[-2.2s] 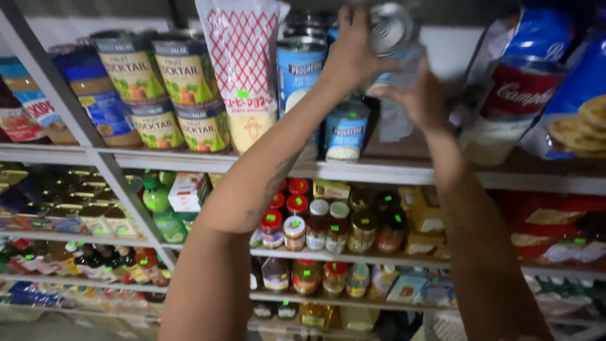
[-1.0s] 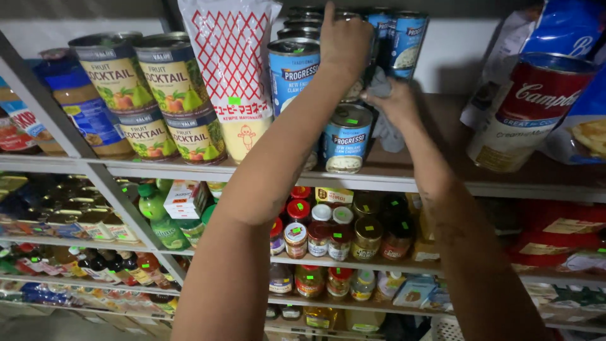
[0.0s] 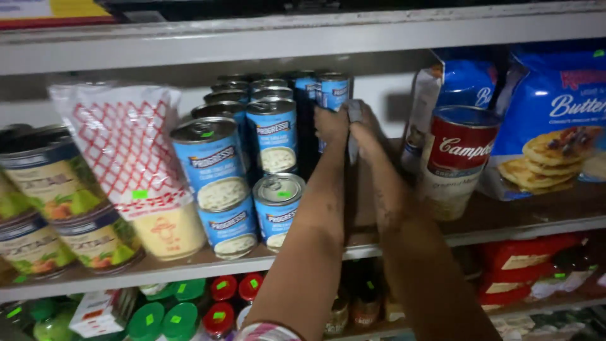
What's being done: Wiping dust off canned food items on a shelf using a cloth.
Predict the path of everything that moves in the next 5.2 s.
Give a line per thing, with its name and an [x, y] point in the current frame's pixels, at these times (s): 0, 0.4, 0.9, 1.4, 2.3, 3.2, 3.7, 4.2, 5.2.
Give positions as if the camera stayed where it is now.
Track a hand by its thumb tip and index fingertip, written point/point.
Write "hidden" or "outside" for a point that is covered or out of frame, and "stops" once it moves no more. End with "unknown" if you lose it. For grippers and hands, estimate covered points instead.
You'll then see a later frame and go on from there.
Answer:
grey cloth: [354, 128] [362, 129] [392, 167] [373, 314] outside [276, 332] [298, 332] [284, 330] outside
blue Progresso soup can: [332, 97] [333, 104] [318, 196] outside outside outside outside outside outside
left hand: [343, 108]/[323, 111] [340, 108]/[312, 103] [355, 123]/[350, 120] outside/[286, 317] outside/[269, 332] outside/[273, 327] outside/[267, 323] outside/[247, 325] [271, 336]/[252, 312]
right hand: [345, 122]/[346, 99] [355, 117]/[355, 118] [405, 134]/[405, 128] [385, 287]/[371, 283] outside outside [304, 325]/[301, 323] outside/[290, 319] [310, 315]/[295, 307]

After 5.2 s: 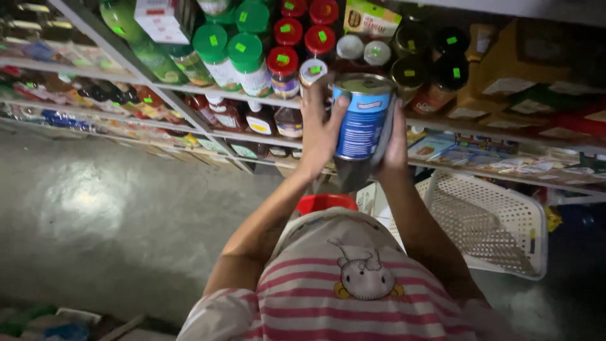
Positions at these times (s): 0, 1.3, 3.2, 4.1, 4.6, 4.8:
grey cloth: [369, 156] [376, 141] [380, 114] [392, 100] [378, 137] [391, 106]
blue Progresso soup can: [361, 117] [353, 121] [349, 104] [354, 124] [364, 102] [352, 113]
left hand: [353, 99]/[329, 70] [345, 89]/[341, 80] [372, 114]/[331, 79] [370, 115]/[351, 93] [389, 113]/[345, 73] [374, 113]/[339, 83]
right hand: [398, 93]/[376, 81] [387, 101]/[355, 87] [366, 134]/[378, 119] [380, 112]/[367, 107] [402, 102]/[384, 99] [381, 114]/[379, 111]

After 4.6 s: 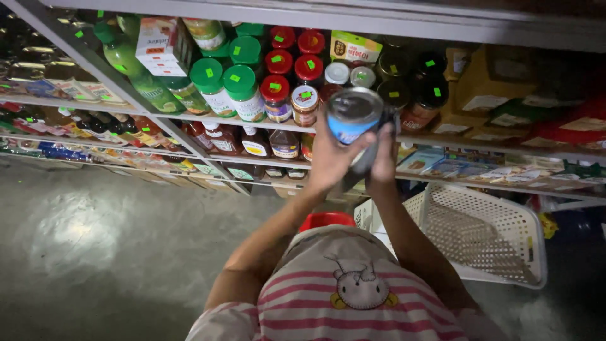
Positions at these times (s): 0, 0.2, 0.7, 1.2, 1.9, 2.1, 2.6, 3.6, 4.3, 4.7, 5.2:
grey cloth: [369, 153] [379, 124] [361, 173] [383, 162] [349, 124] [362, 124] [356, 118] [466, 66] outside outside outside
blue Progresso soup can: [353, 121] [343, 131] [363, 120] [357, 139] [343, 131] [351, 134] [338, 139] outside outside outside outside
left hand: [377, 131]/[334, 95] [363, 131]/[329, 105] [373, 130]/[340, 95] [358, 143]/[353, 112] [359, 159]/[335, 113] [368, 157]/[342, 113] [349, 120]/[338, 102] outside outside outside outside
right hand: [389, 119]/[372, 118] [371, 132]/[368, 128] [396, 120]/[381, 119] [385, 119]/[372, 106] [345, 146]/[361, 151] [354, 129]/[373, 140] [344, 129]/[358, 94] [480, 44]/outside outside outside outside

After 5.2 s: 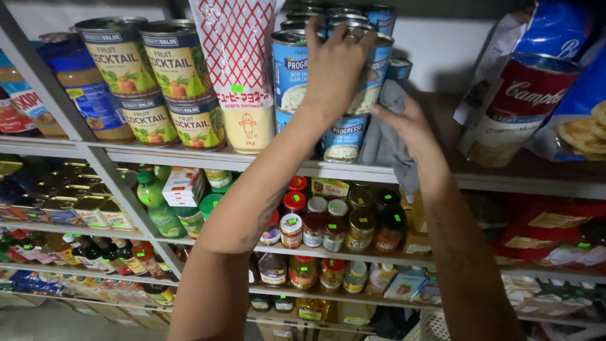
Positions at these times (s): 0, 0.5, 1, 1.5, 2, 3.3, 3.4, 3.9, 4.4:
grey cloth: [388, 137] [383, 139] [386, 141] [431, 148] [420, 116] [389, 247] [356, 256] [340, 236] [366, 239]
blue Progresso soup can with green sticker: [398, 73] [398, 73] [398, 73] [398, 73] [416, 75] [348, 241] [337, 245] [327, 239] [327, 241]
left hand: [371, 78]/[374, 31] [349, 85]/[352, 42] [351, 123]/[333, 97] [438, 88]/[428, 62] [397, 93]/[394, 95] [359, 273]/[335, 228] [355, 272]/[332, 233] [348, 268]/[323, 232] [345, 267]/[318, 229]
right hand: [374, 106]/[377, 88] [363, 112]/[369, 90] [358, 114]/[365, 93] [429, 99]/[428, 86] [413, 81]/[416, 64] [393, 226]/[395, 219] [350, 249]/[355, 234] [332, 257]/[326, 258] [351, 244]/[351, 245]

